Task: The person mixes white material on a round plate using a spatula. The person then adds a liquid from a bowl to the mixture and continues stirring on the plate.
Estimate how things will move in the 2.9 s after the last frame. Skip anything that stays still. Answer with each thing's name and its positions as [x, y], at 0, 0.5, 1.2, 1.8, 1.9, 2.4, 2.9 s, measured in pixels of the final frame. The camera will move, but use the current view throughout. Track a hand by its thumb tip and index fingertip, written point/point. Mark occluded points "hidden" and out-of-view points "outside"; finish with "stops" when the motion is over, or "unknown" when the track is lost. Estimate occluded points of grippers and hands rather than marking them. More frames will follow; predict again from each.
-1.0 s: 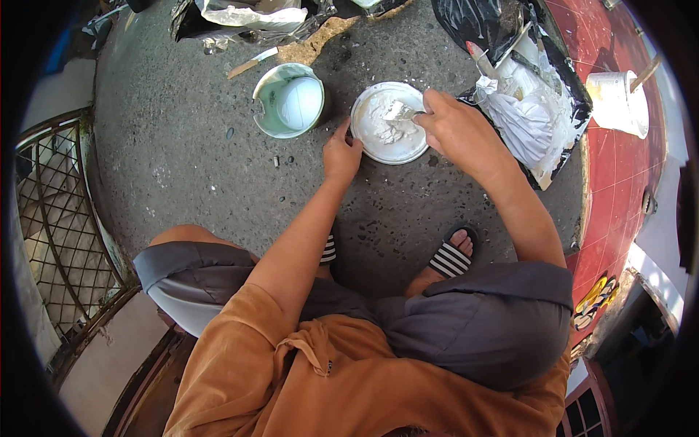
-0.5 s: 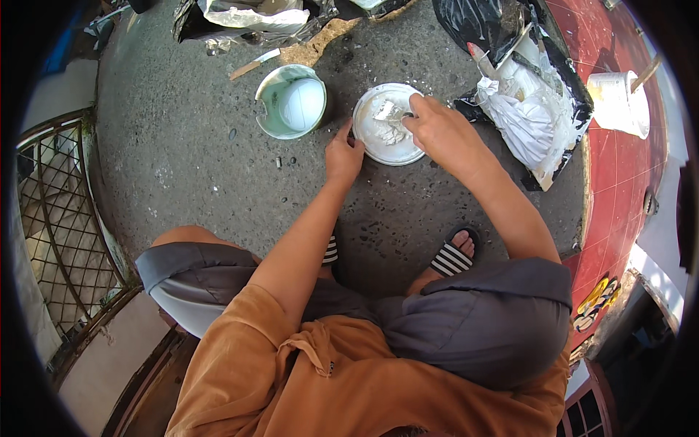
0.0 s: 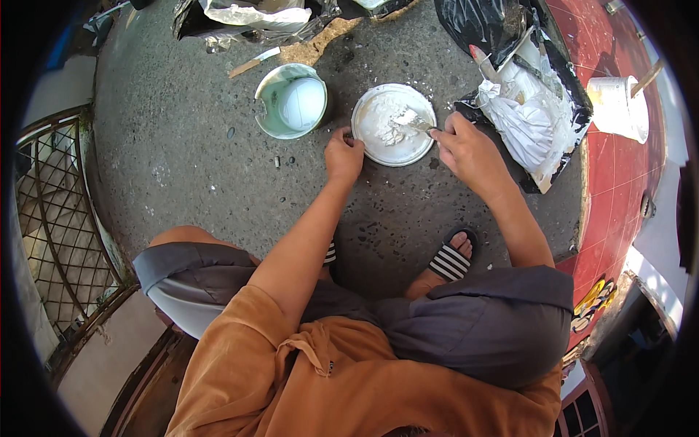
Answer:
round white plate with white paste: [394, 125] [394, 124] [406, 123] [413, 115] [420, 106] hidden hidden
metal spatula with dark handle: [428, 128] [443, 138] [450, 146] [456, 147] [461, 143] [587, 148] hidden
left hand: [358, 141]/[350, 131] [357, 139]/[351, 136] [361, 133]/[357, 126] [355, 117]/[357, 109] [355, 112]/[358, 103] [379, 35]/[382, 22] unknown
right hand: [444, 154]/[438, 138] [463, 148]/[461, 142] [466, 155]/[461, 151] [475, 160]/[471, 154] [482, 160]/[478, 152] [615, 190]/[600, 168] unknown

